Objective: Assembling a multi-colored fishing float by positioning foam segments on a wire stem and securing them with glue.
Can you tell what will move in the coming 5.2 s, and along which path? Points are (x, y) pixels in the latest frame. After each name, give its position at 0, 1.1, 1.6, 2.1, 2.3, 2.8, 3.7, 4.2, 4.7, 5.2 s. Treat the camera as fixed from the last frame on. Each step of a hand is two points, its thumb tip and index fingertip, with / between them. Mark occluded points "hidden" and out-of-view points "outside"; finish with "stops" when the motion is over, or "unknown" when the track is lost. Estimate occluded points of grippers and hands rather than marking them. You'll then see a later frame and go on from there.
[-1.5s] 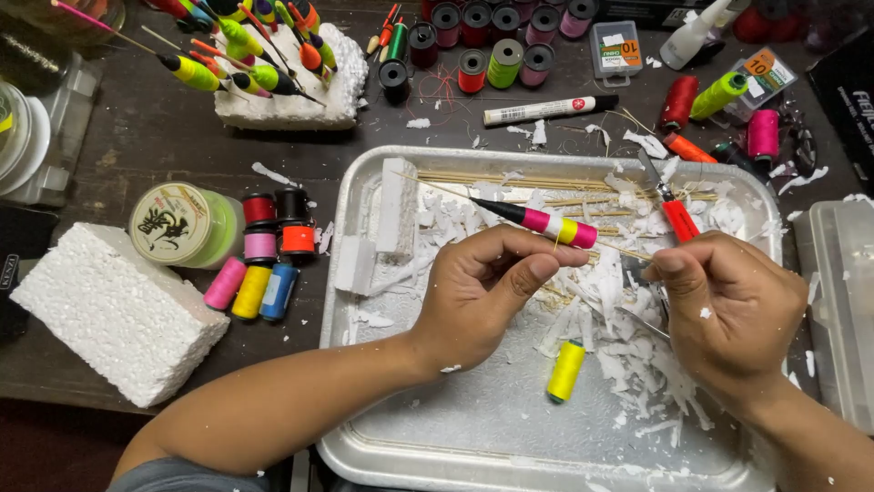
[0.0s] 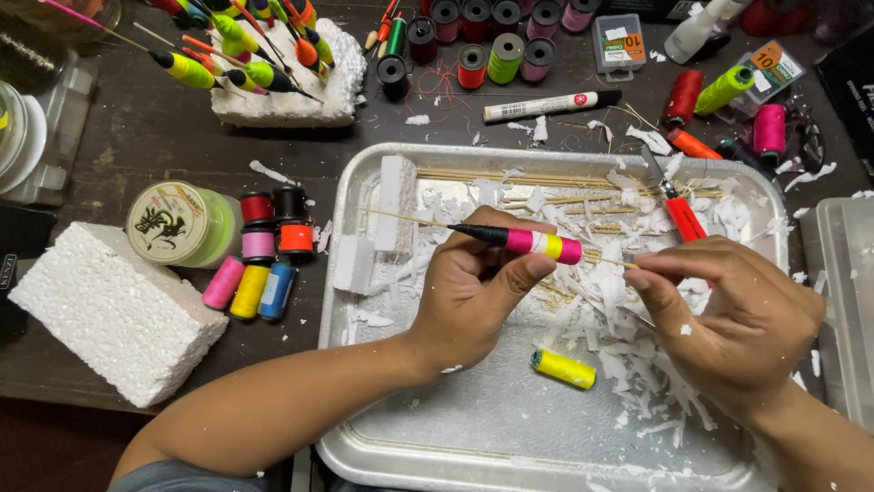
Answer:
pink, yellow and black fishing float: (526, 242) (540, 221) (543, 224) (545, 225) (544, 226) (543, 226) (547, 250) (535, 241) (548, 233) (544, 232)
neon yellow thread spool: (564, 369) (564, 369) (564, 369) (551, 405) (546, 418) (545, 429) stops
left hand: (547, 262)/(542, 246) (549, 274)/(565, 270) (544, 264)/(561, 261) (544, 264)/(561, 261) (543, 264)/(562, 264) (546, 266)/(562, 263) (551, 273)/(546, 263) (547, 260)/(552, 234) (542, 262)/(553, 228) (541, 262)/(551, 250)
right hand: (634, 265)/(647, 264) (640, 253)/(657, 254) (648, 251)/(662, 252) (663, 248)/(665, 254) (670, 251)/(664, 263) (674, 253)/(655, 285) (696, 252)/(670, 318) (666, 266)/(636, 256) (657, 254)/(664, 256) (668, 255)/(668, 261)

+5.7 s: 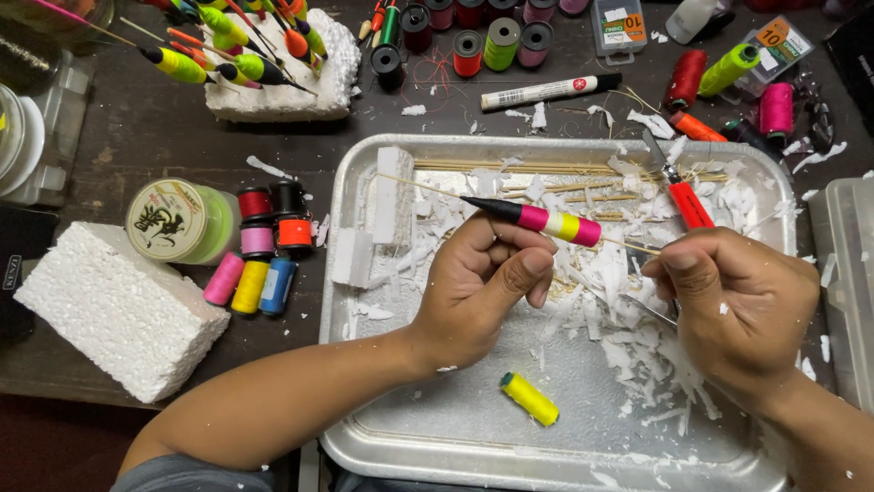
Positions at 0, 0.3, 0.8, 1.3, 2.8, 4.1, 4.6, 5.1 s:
left hand: (538, 258)/(544, 251) (538, 257)/(545, 250) (543, 263)/(538, 241) (542, 256)/(544, 232) (535, 257)/(546, 247) (539, 257)/(551, 253) (540, 255)/(533, 238) (537, 240)/(547, 217)
right hand: (676, 241)/(653, 273) (673, 242)/(649, 290) (675, 236)/(659, 311) (649, 261)/(637, 242) (674, 237)/(654, 265) (679, 229)/(658, 285) (679, 232)/(662, 298) (643, 256)/(659, 223)

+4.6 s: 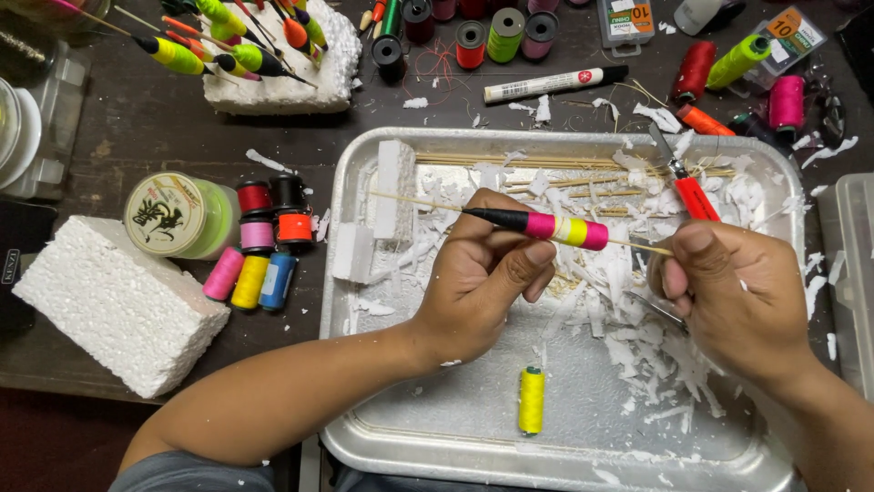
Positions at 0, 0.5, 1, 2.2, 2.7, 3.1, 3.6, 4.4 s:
neon yellow thread spool: (531, 400) (531, 400) (531, 400) (531, 400) (531, 400) (537, 386) (572, 399) (585, 405)
left hand: (544, 250)/(536, 233) (541, 236)/(552, 212) (541, 239)/(554, 213) (540, 253)/(561, 249) (541, 254)/(562, 250) (539, 253)/(557, 248) (546, 259)/(554, 234) (539, 237)/(535, 209)
right hand: (686, 228)/(667, 294) (648, 251)/(665, 218) (641, 246)/(668, 234) (668, 235)/(664, 241) (677, 236)/(658, 264) (696, 233)/(665, 287) (696, 239)/(676, 307) (653, 230)/(674, 227)

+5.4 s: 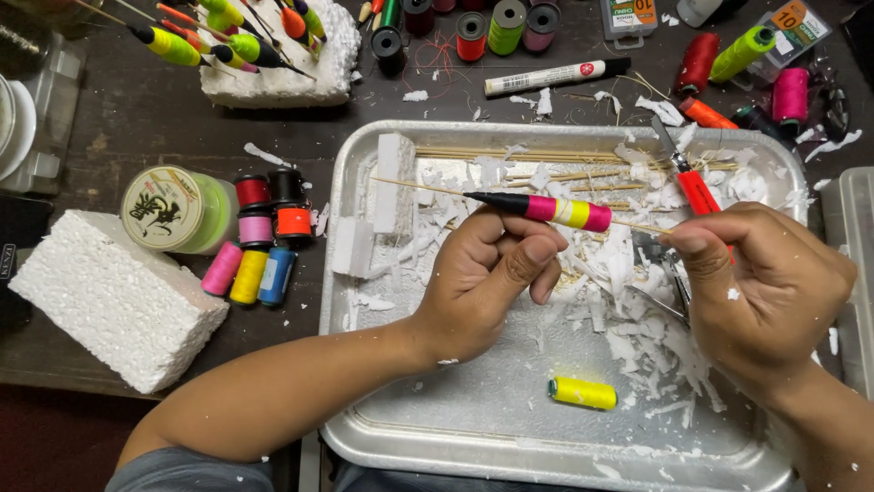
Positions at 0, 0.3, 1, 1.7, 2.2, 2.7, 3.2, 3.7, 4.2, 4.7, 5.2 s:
neon yellow thread spool: (583, 394) (561, 400) (542, 406) stops
left hand: (542, 247)/(561, 245) (543, 249)/(555, 247) (542, 249)/(561, 250) (551, 245)/(565, 203) (541, 234)/(550, 211) (542, 244)/(555, 229) (543, 249)/(551, 250) (541, 251)/(550, 246) (543, 247)/(550, 252) (547, 246)/(560, 233) (543, 231)/(555, 209)
right hand: (685, 225)/(679, 236) (692, 226)/(673, 258) (706, 230)/(681, 302) (708, 217)/(691, 300) (629, 245)/(649, 236) (664, 231)/(663, 240) (672, 236)/(662, 252) (688, 237)/(666, 284) (678, 229)/(665, 268) (684, 227)/(667, 295) (666, 245)/(645, 224)

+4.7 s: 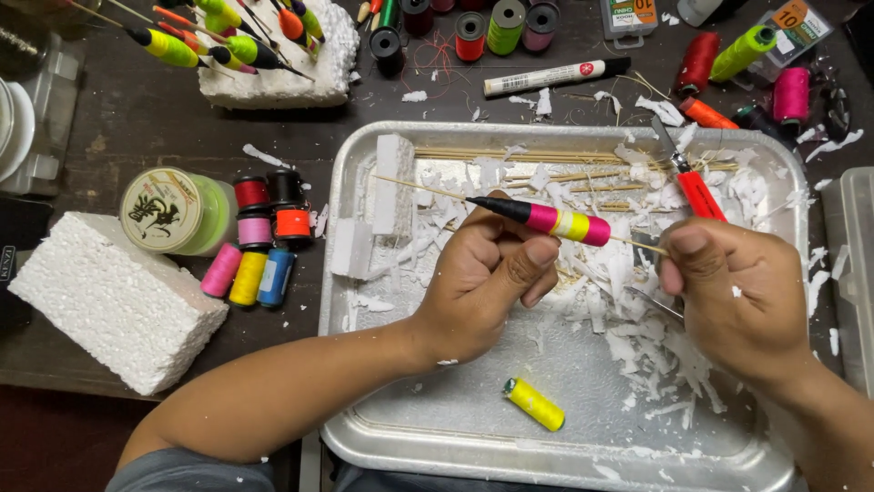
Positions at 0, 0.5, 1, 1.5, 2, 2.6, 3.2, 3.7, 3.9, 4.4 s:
pink, yellow and black fishing float: (549, 220) (537, 215) (544, 227) (555, 216) (555, 220) (554, 220) (556, 221) (549, 239) (545, 234) (526, 212)
neon yellow thread spool: (534, 405) (534, 405) (534, 405) (534, 405) (534, 405) (534, 405) (527, 374) (576, 377) stops
left hand: (546, 248)/(559, 234) (542, 233)/(554, 210) (553, 250)/(579, 198) (548, 254)/(567, 256) (548, 255)/(568, 257) (546, 255)/(566, 257) (547, 256)/(565, 257) (556, 260)/(552, 255) (553, 255)/(563, 228) (538, 233)/(536, 215)
right hand: (684, 228)/(667, 296) (666, 246)/(644, 224) (663, 233)/(671, 240) (680, 226)/(687, 236) (684, 228)/(678, 241) (686, 236)/(668, 261) (704, 233)/(683, 305) (698, 248)/(684, 309) (695, 245)/(671, 311) (639, 235)/(664, 234)

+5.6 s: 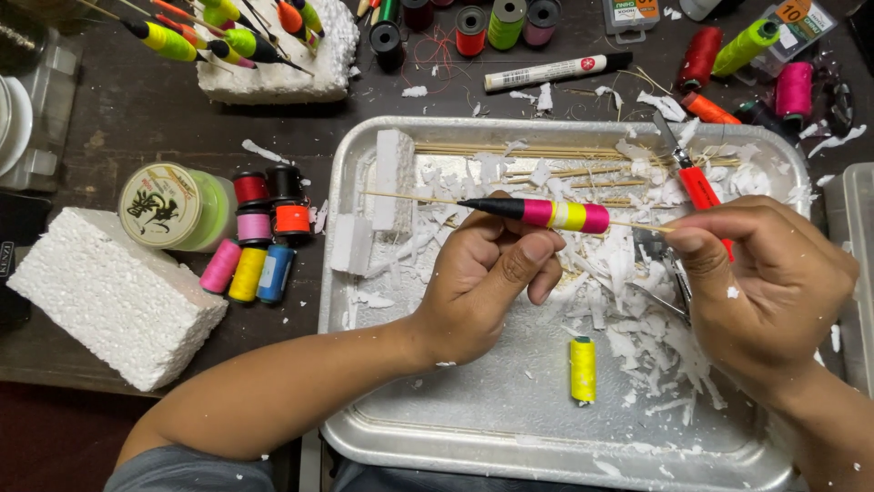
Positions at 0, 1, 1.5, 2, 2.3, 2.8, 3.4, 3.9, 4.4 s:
neon yellow thread spool: (583, 370) (583, 370) (583, 370) (583, 370) (583, 370) (588, 363) (600, 378) stops
left hand: (540, 245)/(565, 249) (539, 251)/(561, 249) (547, 247)/(540, 222) (537, 234)/(548, 209) (544, 239)/(565, 207) (546, 246)/(578, 195) (540, 239)/(569, 211) (543, 241)/(563, 242) (543, 249)/(567, 250)
right hand: (681, 223)/(678, 233) (709, 225)/(673, 290) (691, 228)/(686, 303) (632, 236)/(649, 233) (655, 230)/(670, 237) (678, 233)/(671, 242) (664, 245)/(645, 258) (661, 222)/(681, 226) (680, 227)/(680, 238)

